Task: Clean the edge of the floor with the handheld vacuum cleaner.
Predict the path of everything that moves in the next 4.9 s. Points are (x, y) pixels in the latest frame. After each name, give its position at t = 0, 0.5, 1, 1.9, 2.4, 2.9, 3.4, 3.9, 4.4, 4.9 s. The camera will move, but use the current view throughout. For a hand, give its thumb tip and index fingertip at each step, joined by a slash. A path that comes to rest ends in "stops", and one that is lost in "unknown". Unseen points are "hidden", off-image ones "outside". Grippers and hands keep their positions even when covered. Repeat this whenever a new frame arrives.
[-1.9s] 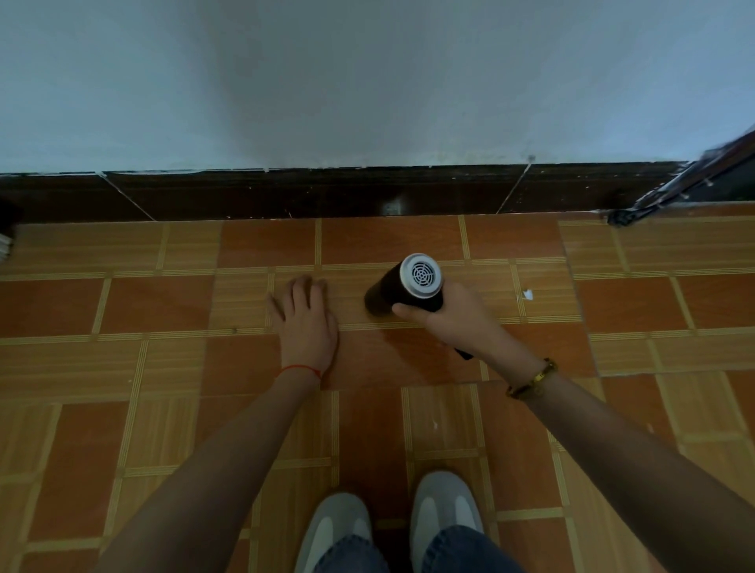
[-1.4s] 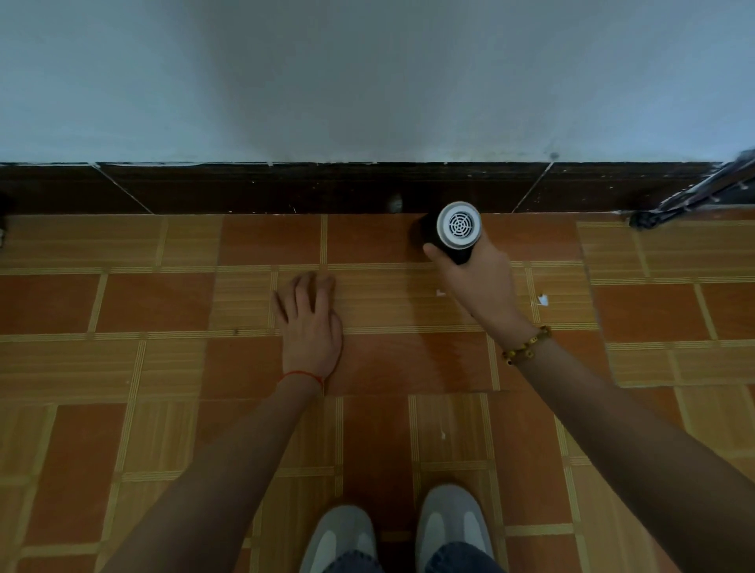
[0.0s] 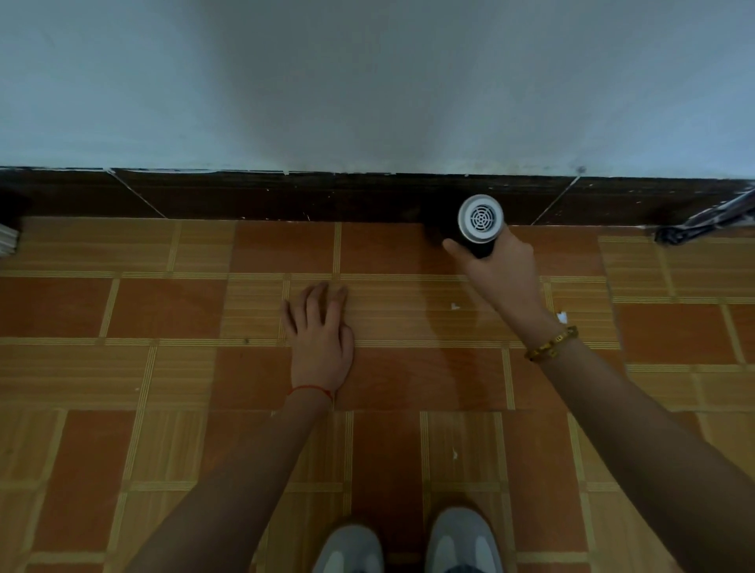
black handheld vacuum cleaner: (474, 227) (476, 256) (517, 305) (550, 406) (524, 449) (556, 383) (567, 357) (582, 366) (638, 352) (610, 323)
left hand: (341, 322)/(340, 291) (344, 325)/(340, 292) (392, 338)/(393, 303) (425, 359)/(431, 326) (423, 358)/(432, 327) (428, 341)/(430, 309) (443, 321)/(444, 291) (457, 322)/(461, 293) (466, 324)/(471, 295) (464, 324)/(471, 294)
right hand: (447, 240)/(478, 217) (454, 271)/(478, 249) (496, 320)/(513, 314) (530, 429)/(544, 389) (513, 481)/(513, 425) (531, 404)/(552, 371) (541, 370)/(573, 331) (561, 382)/(584, 344) (610, 360)/(645, 338) (585, 335)/(602, 319)

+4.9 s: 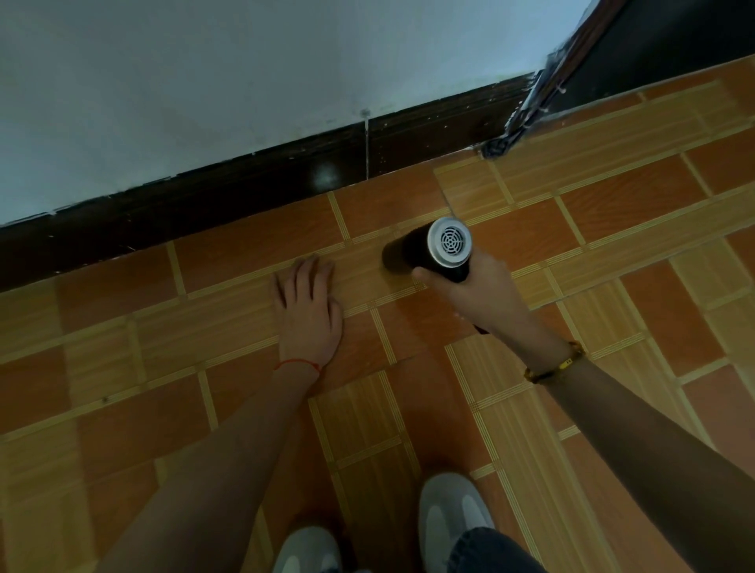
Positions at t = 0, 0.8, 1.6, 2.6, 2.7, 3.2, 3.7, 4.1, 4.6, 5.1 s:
black handheld vacuum cleaner: (438, 249) (429, 175) (558, 265) (616, 378) (621, 375) (577, 306) (520, 239) (519, 197) (512, 154) (506, 146)
left hand: (329, 296)/(326, 265) (329, 297)/(326, 266) (372, 311)/(374, 282) (436, 334)/(446, 300) (435, 332)/(444, 297) (412, 297)/(419, 266) (409, 292)/(410, 262) stops
right hand: (415, 270)/(436, 247) (403, 193)/(423, 179) (528, 279)/(558, 261) (590, 388)/(620, 374) (592, 383)/(623, 376) (549, 314)/(579, 301) (496, 249)/(526, 232) (496, 208)/(524, 191) (485, 166)/(503, 165) (478, 159)/(502, 146)

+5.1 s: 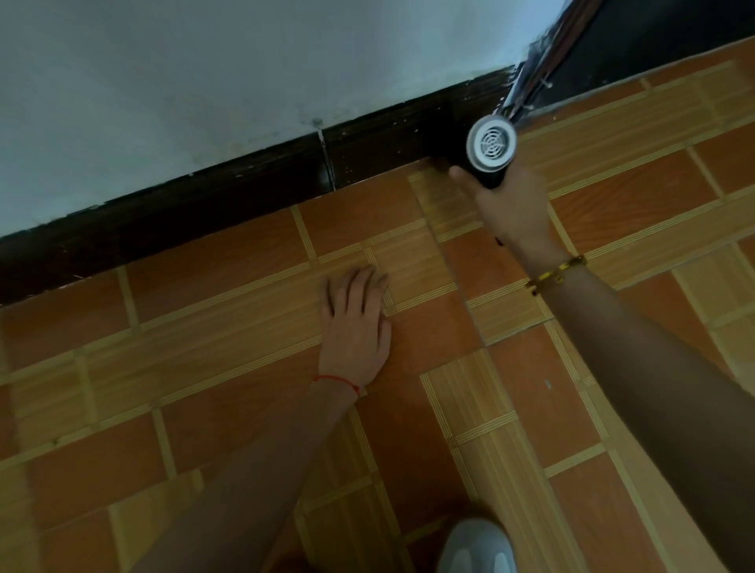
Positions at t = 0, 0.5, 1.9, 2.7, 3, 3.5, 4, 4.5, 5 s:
black handheld vacuum cleaner: (483, 152) (460, 162) (428, 177) (353, 206) (345, 217) (346, 262) (336, 381) (450, 335) (355, 361)
left hand: (381, 315)/(384, 280) (382, 314)/(384, 280) (304, 324)/(305, 290) (260, 334)/(252, 305) (259, 334)/(251, 304) (261, 334)/(250, 306) (265, 347)/(253, 315) (281, 365)/(278, 330) (247, 376)/(239, 340)
right hand: (450, 169)/(480, 151) (430, 182)/(459, 154) (396, 196)/(435, 163) (325, 227)/(362, 184) (315, 239)/(352, 196) (322, 290)/(352, 246) (318, 417)/(337, 347) (422, 361)/(461, 308) (333, 396)/(356, 338)

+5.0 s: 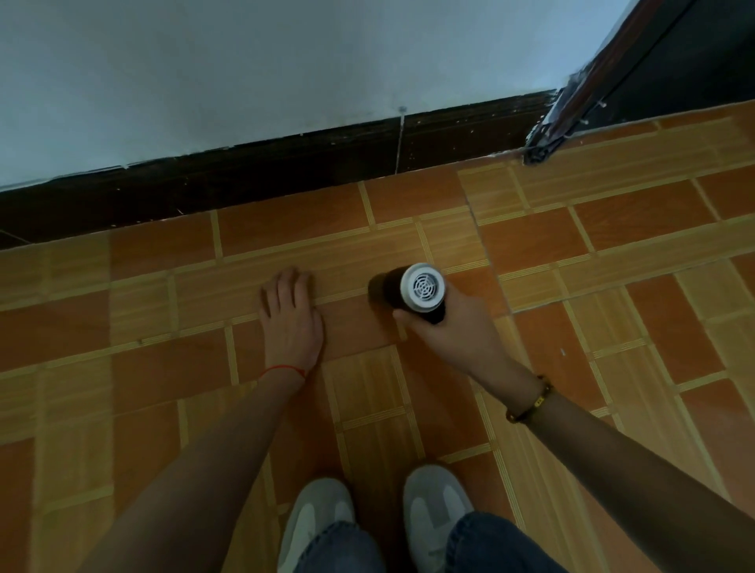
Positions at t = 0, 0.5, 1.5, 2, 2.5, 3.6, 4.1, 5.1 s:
black handheld vacuum cleaner: (413, 292) (322, 269) (257, 198) (306, 186) (225, 202) (294, 192) (180, 312) (66, 266)
left hand: (309, 309)/(305, 280) (245, 320)/(232, 294) (247, 319)/(234, 294) (247, 319)/(235, 292) (248, 319)/(234, 291) (242, 320)/(233, 293) (148, 387)/(124, 368) (145, 386)/(123, 368)
right hand: (395, 313)/(413, 278) (306, 292)/(321, 260) (241, 217)/(261, 178) (286, 205)/(310, 170) (207, 221)/(224, 180) (273, 215)/(294, 180) (172, 340)/(177, 300) (56, 295)/(62, 247)

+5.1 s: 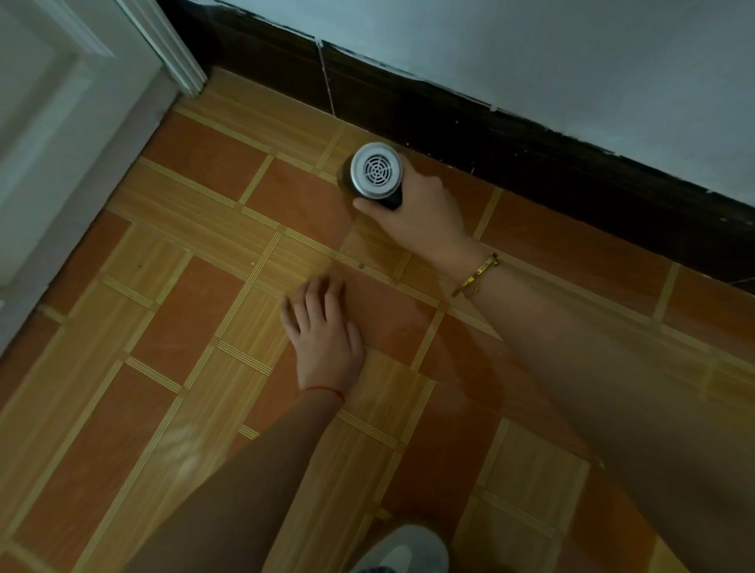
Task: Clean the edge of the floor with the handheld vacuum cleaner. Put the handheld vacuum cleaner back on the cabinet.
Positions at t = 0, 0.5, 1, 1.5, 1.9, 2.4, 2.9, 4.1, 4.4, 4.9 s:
black handheld vacuum cleaner: (374, 177) (504, 195) (484, 300) (610, 342) (606, 403) (732, 361) (623, 292) (655, 371) outside hidden
left hand: (345, 317)/(335, 284) (346, 315)/(337, 287) (356, 323)/(349, 291) (449, 337)/(454, 302) (481, 344)/(493, 309) (480, 346)/(493, 313) (487, 346)/(495, 313) (494, 329)/(501, 328) (575, 302)/(574, 307) unknown
right hand: (354, 200)/(379, 156) (475, 211)/(515, 176) (465, 327)/(478, 285) (578, 362)/(605, 326) (586, 432)/(601, 384) (693, 366)/(734, 347) (591, 302)/(604, 292) (670, 366)/(613, 383) outside/(754, 391) unknown

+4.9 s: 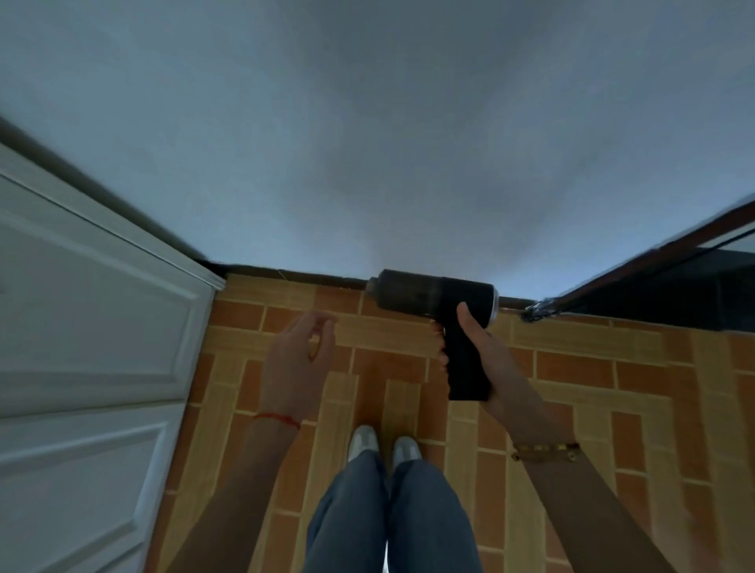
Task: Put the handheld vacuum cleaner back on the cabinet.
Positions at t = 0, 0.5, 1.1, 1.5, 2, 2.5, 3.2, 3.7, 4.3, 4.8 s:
black handheld vacuum cleaner: (447, 310) (590, 434) hidden hidden hidden hidden hidden hidden hidden hidden
left hand: (329, 324)/(336, 326) (111, 430)/(167, 394) unknown
right hand: (451, 309)/(428, 330) (663, 495)/(486, 475) unknown

